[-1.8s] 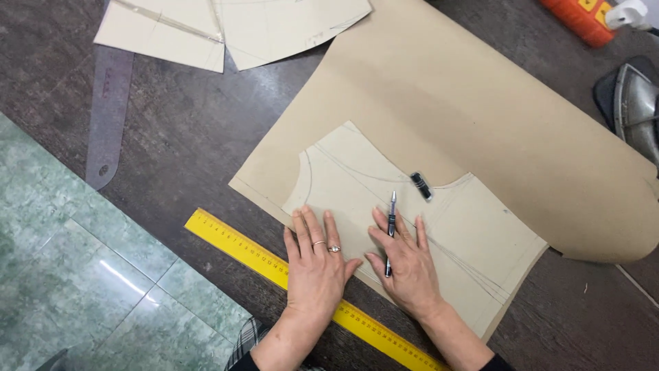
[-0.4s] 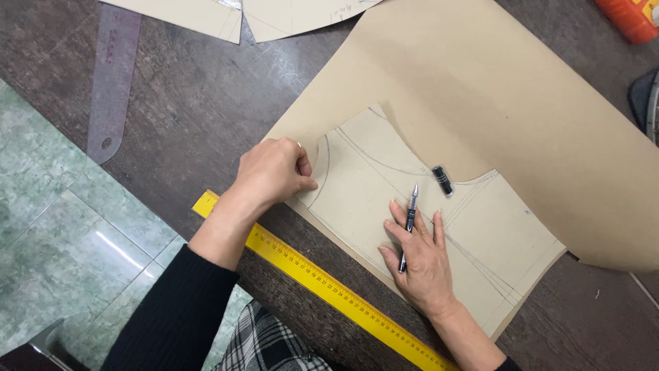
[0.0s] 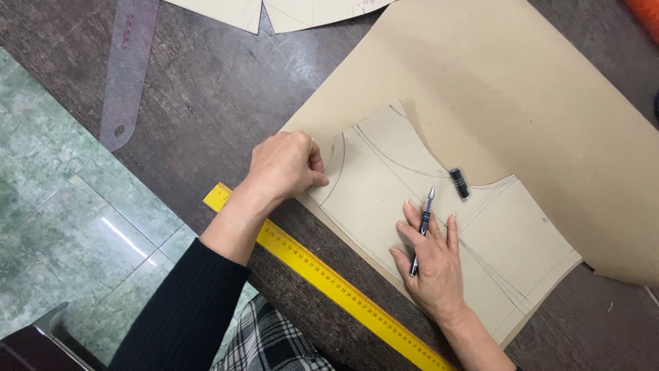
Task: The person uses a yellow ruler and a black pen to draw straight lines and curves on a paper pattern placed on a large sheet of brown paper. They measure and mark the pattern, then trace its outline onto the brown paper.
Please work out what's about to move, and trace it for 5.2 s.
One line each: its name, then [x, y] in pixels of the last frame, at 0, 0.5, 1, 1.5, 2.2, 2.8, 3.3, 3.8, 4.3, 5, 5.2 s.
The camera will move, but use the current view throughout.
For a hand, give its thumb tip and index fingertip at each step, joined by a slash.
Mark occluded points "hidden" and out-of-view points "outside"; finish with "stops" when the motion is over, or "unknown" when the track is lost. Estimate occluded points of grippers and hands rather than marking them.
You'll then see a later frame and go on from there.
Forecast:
black pen: [423, 229] [422, 229] [423, 230] [423, 229] [424, 231] [426, 229] [434, 234] [435, 236] [523, 304] stops
left hand: [322, 184]/[316, 178] [321, 183]/[316, 178] [321, 182]/[316, 178] [322, 183]/[317, 177] [320, 180]/[316, 178] [385, 253]/[396, 192] [398, 265]/[416, 189] [419, 277]/[422, 189] [428, 283]/[425, 189] [424, 282]/[422, 189] [418, 272]/[420, 187]
right hand: [392, 250]/[398, 226] [392, 251]/[397, 225] [390, 252]/[399, 224] [390, 250]/[399, 225] [389, 253]/[397, 225] [389, 253]/[400, 225] [410, 250]/[410, 230] [422, 252]/[412, 233] [482, 336]/[490, 298] [489, 354]/[492, 298] [489, 355]/[492, 299]

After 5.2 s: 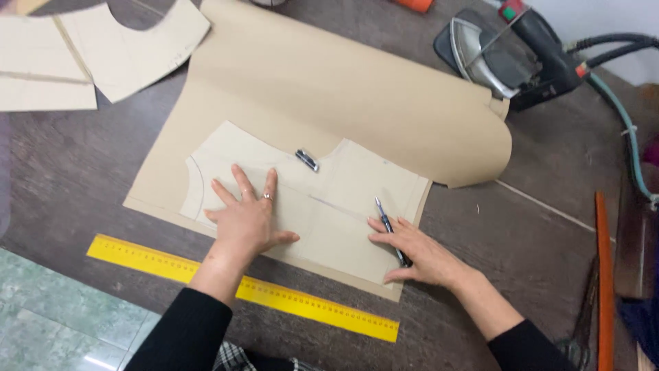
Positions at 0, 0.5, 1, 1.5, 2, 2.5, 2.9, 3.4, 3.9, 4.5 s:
black pen: [389, 229] [390, 231] [330, 167] [180, 170] [169, 178] [165, 172] [159, 152] [154, 145] [176, 128] [181, 130]
left hand: [295, 239]/[270, 172] [292, 230]/[246, 167] [288, 233]/[249, 172] [281, 223]/[254, 196] [259, 222]/[239, 204] [263, 224]/[249, 196] [279, 230]/[251, 175] [277, 233]/[251, 174] [280, 233]/[253, 174] [283, 234]/[255, 175]
right hand: [384, 285]/[369, 238] [383, 284]/[368, 239] [322, 166]/[307, 155] [167, 185]/[170, 180] [157, 191]/[161, 189] [155, 188]/[161, 184] [152, 165]/[167, 164] [145, 155]/[160, 154] [164, 141]/[170, 143] [171, 142]/[175, 144]

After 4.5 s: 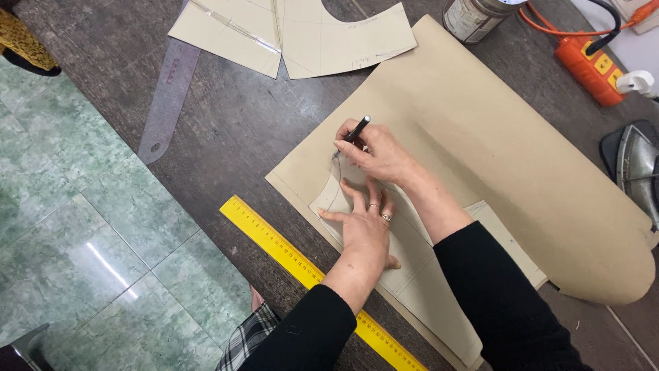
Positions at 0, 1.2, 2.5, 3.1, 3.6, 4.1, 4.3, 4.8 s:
black pen: [352, 135] [355, 138] [392, 123] [401, 120] [417, 121] [416, 127] [415, 128] [434, 153]
left hand: [394, 269]/[386, 198] [392, 268]/[386, 198] [392, 244]/[384, 194] [387, 192]/[382, 170] [390, 204]/[390, 164] [391, 235]/[395, 169] stops
right hand: [338, 142]/[339, 144] [339, 144]/[339, 144] [377, 129]/[376, 130] [388, 123]/[386, 124] [400, 122]/[399, 123] [400, 127]/[398, 128] [399, 129]/[398, 128] [420, 154]/[417, 154]

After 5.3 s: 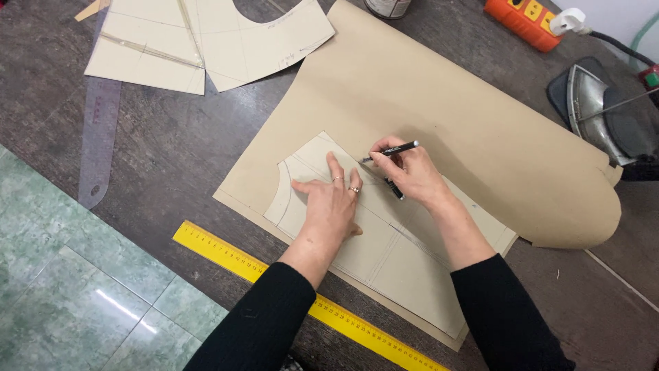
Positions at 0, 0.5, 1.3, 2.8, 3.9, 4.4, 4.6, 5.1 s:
black pen: [390, 151] [409, 163] [427, 171] [444, 172] [435, 170] [454, 166] [457, 164] [437, 234]
black pen cap: [394, 189] [394, 189] [402, 191] [399, 166] stops
left hand: [357, 237]/[352, 173] [358, 235]/[368, 183] [363, 222]/[379, 189] [385, 199]/[395, 193] [383, 200]/[385, 190] [377, 200]/[406, 191] stops
right hand: [375, 155]/[372, 154] [394, 168]/[392, 167] [412, 176]/[408, 176] [423, 177]/[419, 182] [418, 178]/[414, 181] [436, 173]/[433, 177] [439, 170]/[436, 175] [415, 238]/[422, 213]

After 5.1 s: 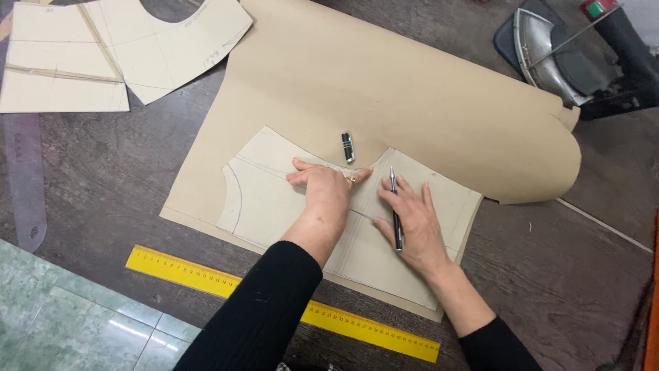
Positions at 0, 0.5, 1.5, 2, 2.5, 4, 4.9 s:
black pen: [395, 210] [403, 205] [421, 137] [397, 131] [403, 127] [420, 135] [421, 139]
left hand: [338, 182]/[365, 169] [343, 201]/[359, 186] [360, 199]/[387, 173] [361, 200]/[389, 173] [361, 198]/[389, 173] [363, 210]/[401, 176] [385, 202]/[413, 184]
right hand: [375, 218]/[377, 191] [376, 215]/[389, 188] [403, 140]/[398, 138] [386, 139]/[384, 141] [392, 134]/[389, 135] [404, 137]/[401, 139] [408, 141]/[402, 141]

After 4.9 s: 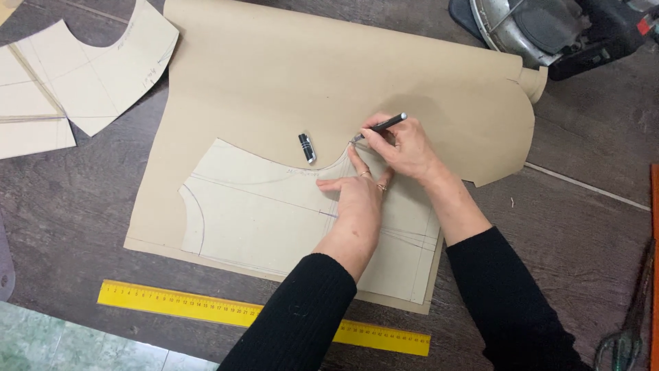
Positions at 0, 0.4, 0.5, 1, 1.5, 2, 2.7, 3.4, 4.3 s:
black pen: [379, 128] [389, 130] [401, 134] [471, 161] [483, 167] [493, 169] [433, 229] [433, 231] [503, 209]
left hand: [358, 197]/[386, 173] [360, 196]/[390, 173] [359, 194]/[391, 171] [344, 212]/[400, 168] [366, 200]/[405, 169] [368, 196]/[403, 169] [369, 188]/[404, 170] [380, 245]/[394, 204] [400, 265]/[438, 195]
right hand: [366, 132]/[360, 133] [375, 134]/[369, 134] [385, 138]/[380, 139] [449, 163]/[447, 163] [463, 166]/[459, 170] [475, 165]/[469, 170] [403, 241]/[418, 208] [401, 243]/[416, 215] [495, 196]/[477, 183]

